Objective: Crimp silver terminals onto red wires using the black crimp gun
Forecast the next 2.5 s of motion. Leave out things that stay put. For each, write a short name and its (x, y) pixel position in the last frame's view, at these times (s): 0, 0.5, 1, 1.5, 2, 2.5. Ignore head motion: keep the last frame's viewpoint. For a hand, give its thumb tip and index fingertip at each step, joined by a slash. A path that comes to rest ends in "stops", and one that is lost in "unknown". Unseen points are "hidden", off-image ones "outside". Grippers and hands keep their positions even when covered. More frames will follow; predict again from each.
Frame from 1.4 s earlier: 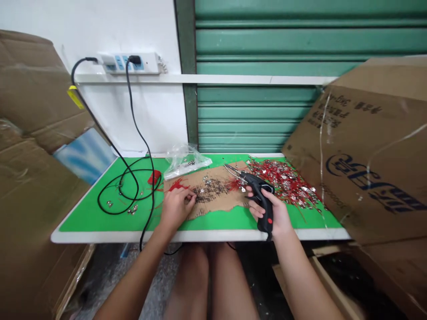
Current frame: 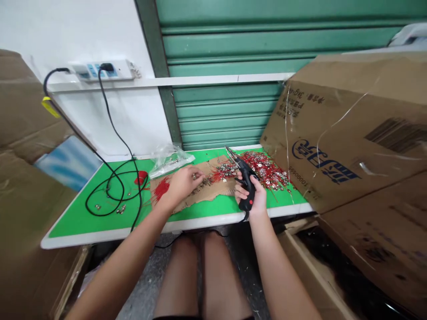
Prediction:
left hand: (204, 177)/(205, 179) (179, 183)/(184, 183) (183, 177)/(186, 176) (186, 174)/(186, 174) stops

